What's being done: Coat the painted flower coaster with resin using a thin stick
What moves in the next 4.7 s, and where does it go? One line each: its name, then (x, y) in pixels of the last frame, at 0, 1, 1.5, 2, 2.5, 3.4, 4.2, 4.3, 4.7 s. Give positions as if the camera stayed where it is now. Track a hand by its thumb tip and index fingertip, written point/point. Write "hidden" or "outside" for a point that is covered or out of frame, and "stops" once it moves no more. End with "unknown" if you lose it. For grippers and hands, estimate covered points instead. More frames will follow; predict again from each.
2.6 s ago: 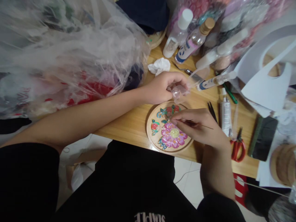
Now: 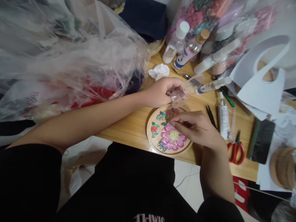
small clear plastic cup with hinged lid: (177, 95) (177, 96) (176, 86) (178, 90) (175, 90) (166, 42) (161, 49) (162, 52) (159, 58)
thin yellow stick: (191, 124) (216, 119) hidden hidden hidden hidden (180, 7) (183, 11) (180, 10)
crumpled white tissue: (159, 72) (159, 72) (159, 72) (159, 72) (159, 72) (158, 77) (130, 121) (129, 123) (135, 119)
left hand: (187, 105)/(184, 95) (179, 103)/(184, 94) (176, 104)/(180, 87) (189, 99)/(184, 89) (190, 92)/(183, 90) (187, 19)/(184, 34) (169, 32)/(178, 46) (169, 34)/(180, 46) (174, 35)/(175, 52)
right hand: (172, 123)/(170, 127) (188, 114)/(187, 120) (184, 91)/(191, 103) (180, 83)/(187, 94) (179, 78)/(186, 94) (163, 79)/(162, 74) (133, 131)/(133, 125) (133, 133)/(132, 128) (140, 121)/(142, 120)

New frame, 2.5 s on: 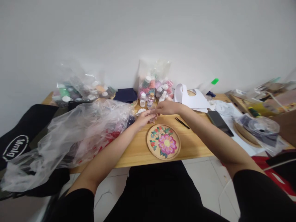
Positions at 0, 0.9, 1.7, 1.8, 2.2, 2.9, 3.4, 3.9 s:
small clear plastic cup with hinged lid: (153, 117) (139, 104) (138, 105) (139, 106) (139, 109) (140, 110) (139, 110) (135, 109)
crumpled white tissue: (141, 112) (142, 115) (136, 146) (136, 147) (139, 143) (125, 138) (126, 143) (144, 119)
left hand: (158, 115)/(156, 115) (142, 98)/(144, 101) (139, 101)/(144, 103) (139, 101)/(145, 103) (141, 102)/(143, 106) (142, 105)/(145, 106) (142, 105)/(144, 107) (140, 103)/(140, 106)
right hand: (151, 112)/(158, 117) (145, 115)/(143, 113) (140, 151)/(139, 150) (141, 152)/(139, 152) (142, 143)/(143, 143) (127, 141)/(122, 136) (129, 145)/(124, 141) (146, 118)/(145, 116)

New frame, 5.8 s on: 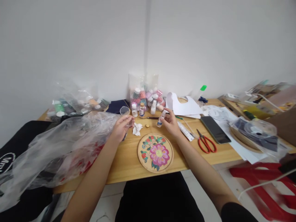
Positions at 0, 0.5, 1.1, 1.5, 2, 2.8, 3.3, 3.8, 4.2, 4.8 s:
slim clear resin bottle with blue label: (161, 119) (163, 122) (163, 124) (165, 120) (186, 120) (192, 121) (175, 121) (160, 121) (160, 122) (158, 124)
gold bottle cap: (148, 126) (148, 126) (148, 126) (148, 126) (148, 126) (148, 126) (148, 126) (148, 126) (146, 124) (162, 118)
right hand: (160, 118)/(163, 109) (163, 121)/(163, 112) (163, 123)/(162, 113) (164, 118)/(163, 110) (188, 103)/(184, 125) (191, 109)/(194, 128) (181, 105)/(169, 121) (154, 122)/(155, 119) (146, 125)/(146, 128) (164, 119)/(162, 119)

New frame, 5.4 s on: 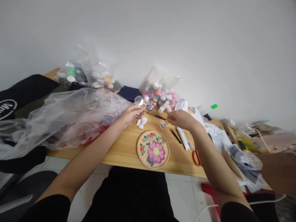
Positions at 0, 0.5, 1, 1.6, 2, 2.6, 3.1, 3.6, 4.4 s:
small clear plastic cup with hinged lid: (139, 112) (139, 112) (138, 110) (141, 110) (141, 112) (141, 112) (141, 114) (144, 118) (144, 115)
slim clear resin bottle with blue label: (164, 124) (164, 124) (164, 123) (164, 123) (164, 123) (164, 123) (164, 123) (160, 117) (153, 110)
gold bottle cap: (169, 120) (169, 120) (169, 121) (169, 121) (169, 121) (169, 121) (169, 121) (165, 115) (157, 107)
left hand: (145, 110)/(144, 111) (146, 109)/(144, 111) (146, 109)/(144, 111) (148, 111)/(148, 113) (149, 114)/(151, 114) (148, 112)/(149, 112) (148, 113)/(149, 112) (151, 118)/(151, 120) (150, 116)/(151, 119)
right hand: (172, 121)/(168, 121) (172, 122)/(169, 123) (155, 102)/(154, 99) (157, 101)/(153, 102) (153, 103)/(151, 105) (159, 100)/(156, 99) (164, 109)/(161, 106) (163, 118)/(159, 117) (159, 110)/(157, 108)

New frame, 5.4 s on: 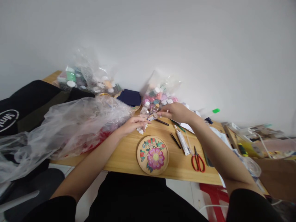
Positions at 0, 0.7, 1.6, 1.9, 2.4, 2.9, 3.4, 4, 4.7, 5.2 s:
slim clear resin bottle with blue label: (152, 117) (153, 119) (154, 119) (154, 119) (154, 119) (155, 120) (155, 121) (154, 120) (169, 114) hidden
right hand: (157, 115)/(162, 117) (159, 119)/(159, 117) (159, 118)/(160, 116) (159, 115)/(162, 117) (157, 115)/(160, 119) (157, 110)/(162, 119) (157, 115)/(160, 121) (156, 112)/(161, 122) (169, 113)/(171, 114) (148, 111)/(149, 113)

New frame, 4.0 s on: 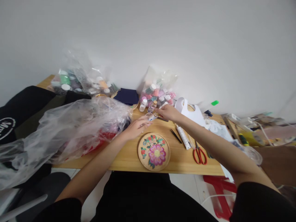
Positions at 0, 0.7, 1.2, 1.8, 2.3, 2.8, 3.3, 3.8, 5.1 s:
small clear plastic cup with hinged lid: (146, 123) (141, 119) (142, 120) (144, 122) (142, 122) (142, 122) stops
thin yellow stick: hidden hidden hidden hidden (150, 117) (152, 117) (151, 118) (150, 120) (161, 170)
slim clear resin bottle with blue label: (153, 117) (167, 110) hidden hidden (166, 111) stops
left hand: (151, 125)/(154, 124) (147, 117)/(148, 118) (148, 120)/(150, 121) (149, 121)/(150, 122) (145, 117)/(147, 118) (145, 120)/(147, 120) (146, 122)/(149, 117) (146, 123)/(149, 118) (144, 121)/(149, 120)
right hand: (155, 109)/(160, 119) (168, 109)/(170, 110) (145, 109)/(147, 111) (150, 112)/(148, 112) (146, 116)/(144, 116) (150, 120)/(145, 118) (148, 122)/(145, 121) (149, 125)/(146, 126) (154, 158)/(152, 158)

